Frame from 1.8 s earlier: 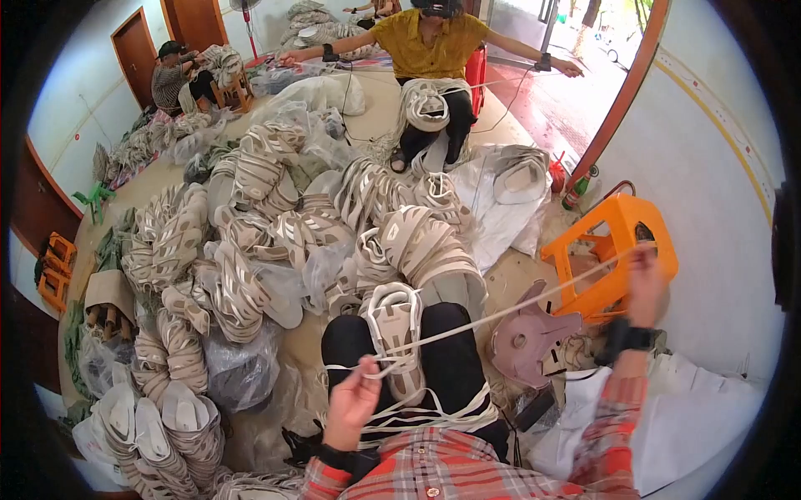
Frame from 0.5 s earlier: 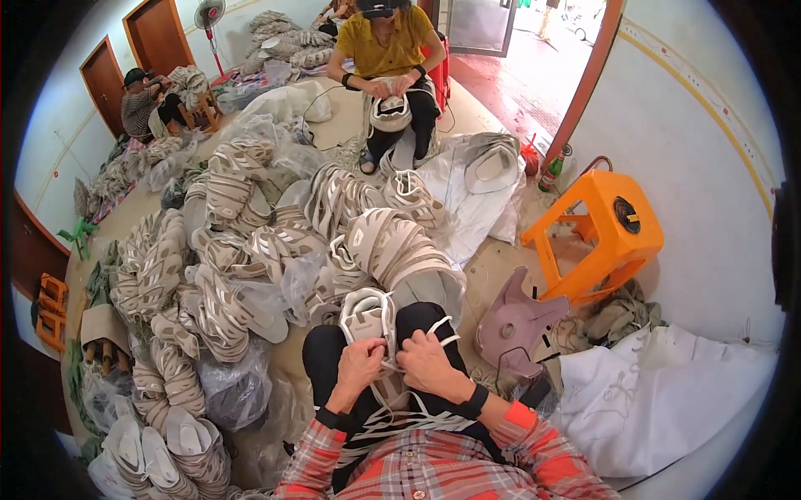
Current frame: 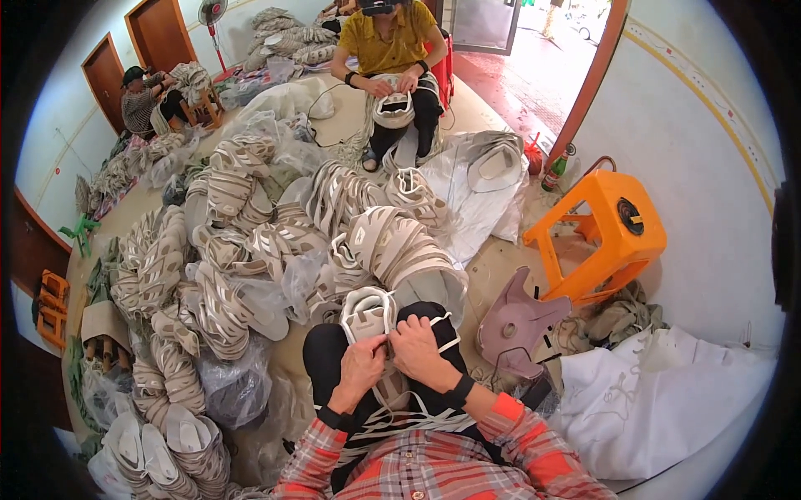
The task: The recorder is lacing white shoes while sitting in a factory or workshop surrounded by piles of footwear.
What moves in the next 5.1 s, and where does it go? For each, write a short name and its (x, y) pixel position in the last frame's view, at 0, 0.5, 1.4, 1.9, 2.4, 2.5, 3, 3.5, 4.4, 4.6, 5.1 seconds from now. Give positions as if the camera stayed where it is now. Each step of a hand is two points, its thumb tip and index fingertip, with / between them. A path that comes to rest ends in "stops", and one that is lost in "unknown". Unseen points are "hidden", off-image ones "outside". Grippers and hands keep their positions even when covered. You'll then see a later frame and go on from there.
white and beige sneaker upper: (373, 332) (375, 344) (376, 343) (236, 463) (377, 346) stops
flat white shoelace: (398, 344) (388, 354) (269, 368) (341, 359) (420, 343) (392, 350) (400, 337) (396, 338) (371, 337) (356, 357) (357, 362)
left hand: (385, 347)/(386, 334) (335, 324)/(330, 328) (117, 401)/(117, 396) (151, 292)/(158, 272) (376, 317)/(380, 316) (376, 317)/(382, 315) (374, 321)/(382, 317) (373, 321)/(382, 316) (372, 342)/(369, 339) (342, 364)/(349, 373) (337, 375)/(339, 373)
right hand: (400, 347)/(398, 340) (407, 364)/(410, 358) (395, 359)/(396, 356) (43, 256)/(74, 285) (470, 308)/(462, 299) (409, 339)/(406, 334) (387, 344)/(385, 340) (376, 347)/(373, 338) (396, 316)/(394, 302) (390, 302)/(382, 292) (385, 375)/(386, 372)

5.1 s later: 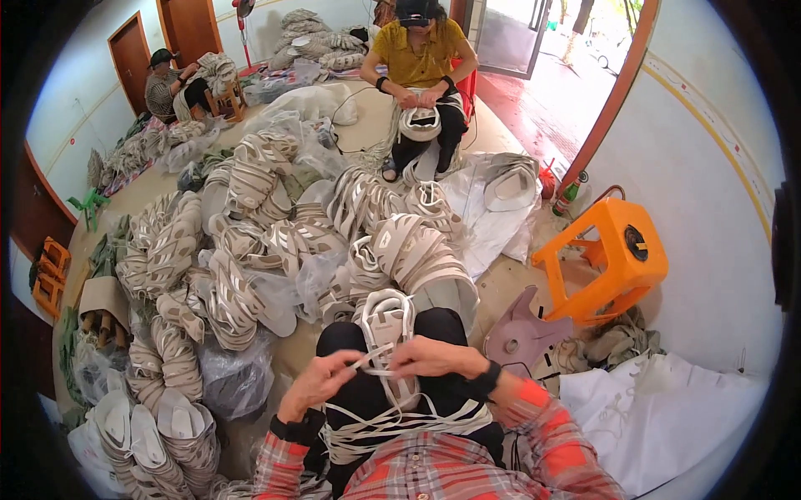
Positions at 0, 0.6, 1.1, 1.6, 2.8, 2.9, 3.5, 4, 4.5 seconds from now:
flat white shoelace: (373, 360) (288, 376) (297, 429) (374, 377) (379, 375) (379, 375) (332, 357) (463, 311) (424, 333)
left hand: (353, 371)/(354, 369) (188, 396)/(189, 394) (252, 356)/(252, 344) (365, 351)/(364, 351) (377, 350)/(373, 354) (374, 355)/(371, 360) (303, 367)/(317, 361) (362, 355)/(362, 335) (400, 335)/(399, 329)
right hand: (399, 375)/(399, 372) (378, 332)/(379, 326) (340, 467)/(339, 460) (395, 329)/(403, 319) (386, 346)/(384, 350) (386, 349)/(385, 353) (384, 308)/(383, 305) (598, 244)/(588, 246) (426, 331)/(423, 328)

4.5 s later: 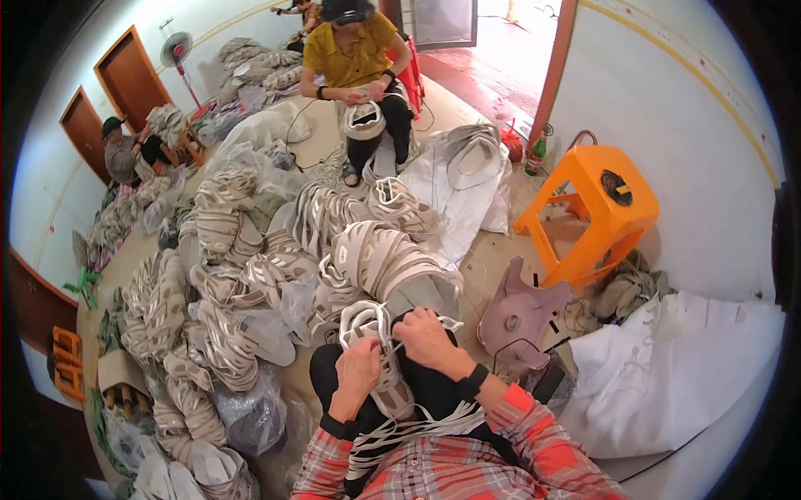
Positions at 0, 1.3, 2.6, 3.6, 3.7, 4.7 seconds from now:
flat white shoelace: (403, 340) (306, 352) (358, 382) (366, 339) (365, 339) (344, 386)
left hand: (379, 348)/(378, 341) (199, 370)/(203, 368) (351, 356)/(347, 354) (334, 377)/(328, 380) (333, 375)/(327, 378) (312, 394)/(315, 389)
right hand: (405, 337)/(401, 335) (402, 357)/(409, 350) (363, 351)/(357, 347) (429, 274)/(422, 277) (430, 274)/(423, 277) (375, 367)/(371, 365)

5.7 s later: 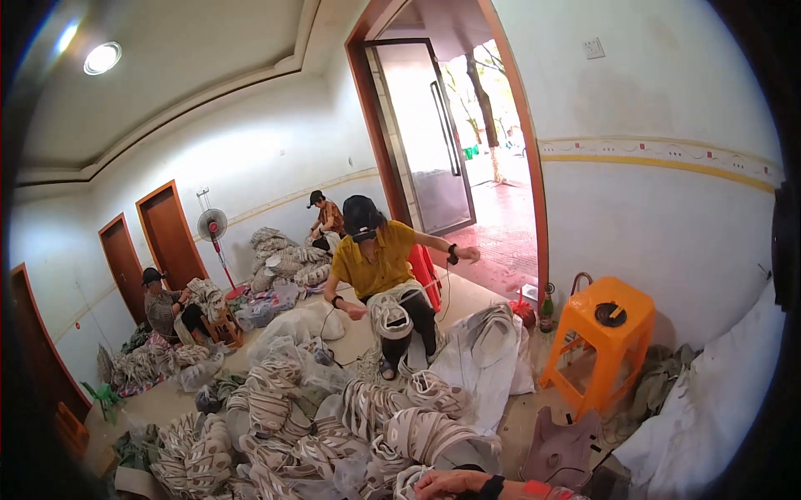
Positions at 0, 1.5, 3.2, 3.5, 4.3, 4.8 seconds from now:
white and beige sneaker upper: (411, 484) (425, 496) outside stops
flat white shoelace: hidden outside (538, 464) outside outside outside
right hand: (419, 497)/outside outside (682, 251)/(680, 258) (484, 475)/(477, 474) outside/(450, 499) outside

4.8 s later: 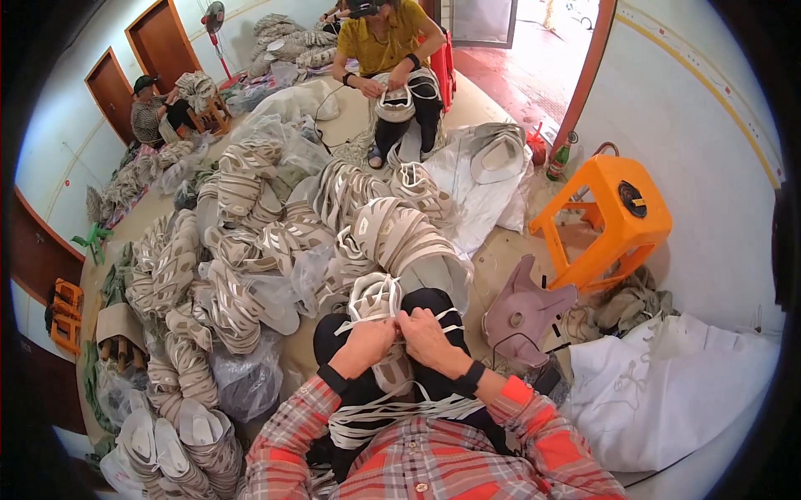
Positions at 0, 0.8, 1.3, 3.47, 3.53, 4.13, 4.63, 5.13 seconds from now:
flat white shoelace: (400, 327) (267, 365) (264, 388) (457, 294) (468, 292) (527, 308) (290, 380) (362, 330)
left hand: (390, 338)/(387, 330) (100, 389)/(100, 390) (157, 366)/(162, 360) (348, 368)/(355, 360) (356, 357)/(361, 350) (418, 360)/(430, 349) (149, 399)/(144, 388) (367, 333)/(363, 336)
right hand: (407, 336)/(402, 327) (405, 349)/(408, 342) (350, 416)/(351, 409) (580, 217)/(581, 213) (622, 208)/(621, 204) (729, 167)/(719, 136) (487, 239)/(480, 236) (448, 320)/(443, 323)

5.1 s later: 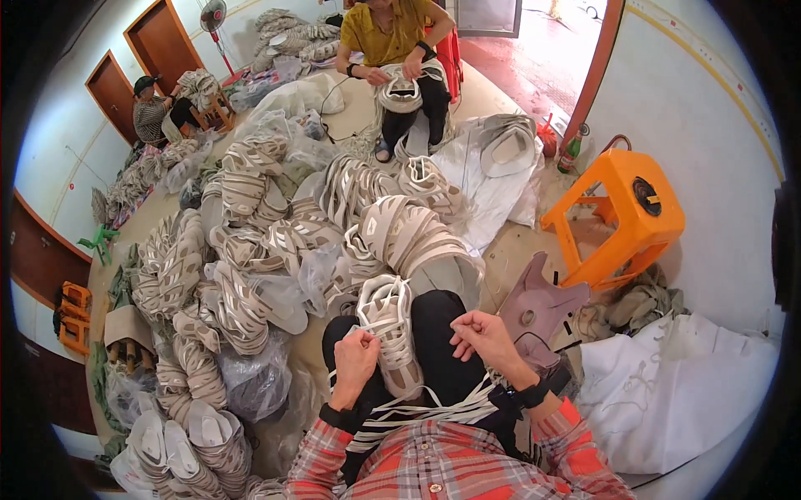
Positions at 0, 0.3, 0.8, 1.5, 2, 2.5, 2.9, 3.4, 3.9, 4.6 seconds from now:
flat white shoelace: (370, 335) (372, 333) (351, 361) (351, 360) (347, 363) (347, 363) (418, 323) (376, 354) (530, 324) (415, 348)
left hand: (376, 338)/(372, 341) (377, 335)/(374, 336) (385, 342)/(380, 328) (389, 334)/(372, 320) (391, 331)/(374, 319) (391, 331)/(376, 318) (370, 358)/(364, 354) (365, 398)/(371, 394) (452, 350)/(457, 340) (394, 338)/(389, 323)
right hand: (459, 326)/(453, 328) (448, 337)/(444, 339) (427, 345)/(424, 346) (393, 341)/(382, 326) (401, 342)/(389, 329) (401, 342)/(389, 328) (482, 312)/(474, 302) (426, 329)/(436, 331) (648, 256)/(645, 253) (411, 328)/(415, 327)

